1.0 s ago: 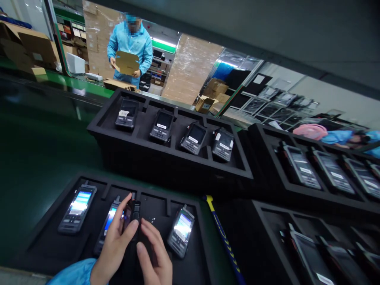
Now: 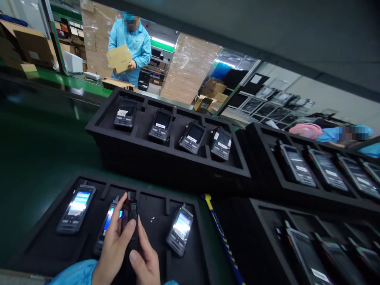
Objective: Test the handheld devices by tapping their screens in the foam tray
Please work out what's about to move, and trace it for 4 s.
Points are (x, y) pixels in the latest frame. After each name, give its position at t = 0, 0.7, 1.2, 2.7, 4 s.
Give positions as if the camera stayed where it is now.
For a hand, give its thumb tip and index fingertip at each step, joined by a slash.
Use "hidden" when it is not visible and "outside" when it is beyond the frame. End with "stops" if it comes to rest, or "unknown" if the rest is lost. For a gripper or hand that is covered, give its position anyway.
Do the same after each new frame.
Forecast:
black handheld radio with screen: (130, 224) (132, 226) (154, 232) (155, 223) (155, 223)
black handheld radio with screen: (180, 230) (180, 230) (180, 230) (143, 235) (134, 234)
left hand: (131, 214)/(123, 196) (133, 218)/(126, 197) (151, 248)/(154, 217) (148, 229)/(136, 200) (138, 228)/(126, 201)
right hand: (134, 253)/(137, 219) (135, 248)/(139, 219) (169, 237)/(170, 218) (142, 266)/(157, 238) (144, 272)/(145, 226)

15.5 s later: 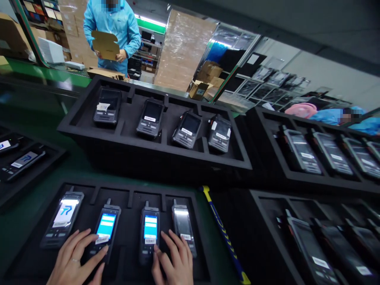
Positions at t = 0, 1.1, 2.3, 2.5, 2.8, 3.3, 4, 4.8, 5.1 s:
left hand: (95, 256)/(107, 249) (112, 241)/(112, 217) (102, 243)/(106, 226) (102, 242)/(104, 225) (101, 238)/(102, 219) (95, 236)/(100, 220) stops
right hand: (160, 253)/(154, 249) (163, 256)/(162, 234) (158, 236)/(157, 220) (159, 235)/(157, 220) (167, 250)/(158, 238) (161, 253)/(159, 258) (160, 252)/(159, 260) (162, 237)/(157, 221) (161, 237)/(156, 222)

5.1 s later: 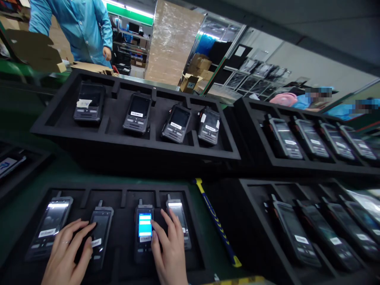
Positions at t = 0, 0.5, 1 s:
left hand: (88, 240)/(95, 224) (88, 241)/(94, 225) (73, 228)/(61, 209)
right hand: (156, 233)/(150, 219) (157, 236)/(148, 227) (157, 233)/(156, 214)

